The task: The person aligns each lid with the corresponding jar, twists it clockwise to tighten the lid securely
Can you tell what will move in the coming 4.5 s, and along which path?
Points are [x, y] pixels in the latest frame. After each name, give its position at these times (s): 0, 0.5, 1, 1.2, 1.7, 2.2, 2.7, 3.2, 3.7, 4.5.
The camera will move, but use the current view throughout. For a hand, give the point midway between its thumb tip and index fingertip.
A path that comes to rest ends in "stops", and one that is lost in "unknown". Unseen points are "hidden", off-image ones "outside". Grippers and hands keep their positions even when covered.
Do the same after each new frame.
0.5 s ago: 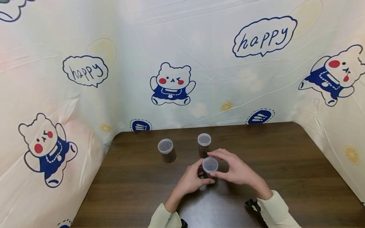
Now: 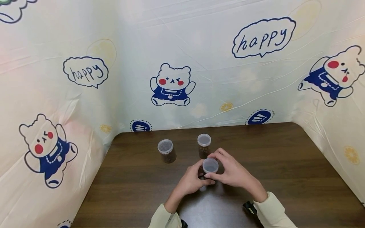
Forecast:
clear plastic jar with translucent lid and dark contents: [210, 169] [209, 169] [209, 169] [209, 169] [209, 170] [211, 167] [219, 161] [228, 154] [234, 148] [240, 143]
left hand: [209, 173] [209, 173] [208, 174] [208, 174] [207, 175] [209, 172] [217, 167] [225, 160] [231, 152] [237, 148]
right hand: [202, 167] [202, 168] [202, 169] [202, 169] [202, 171] [205, 168] [214, 161] [222, 153] [229, 147] [237, 142]

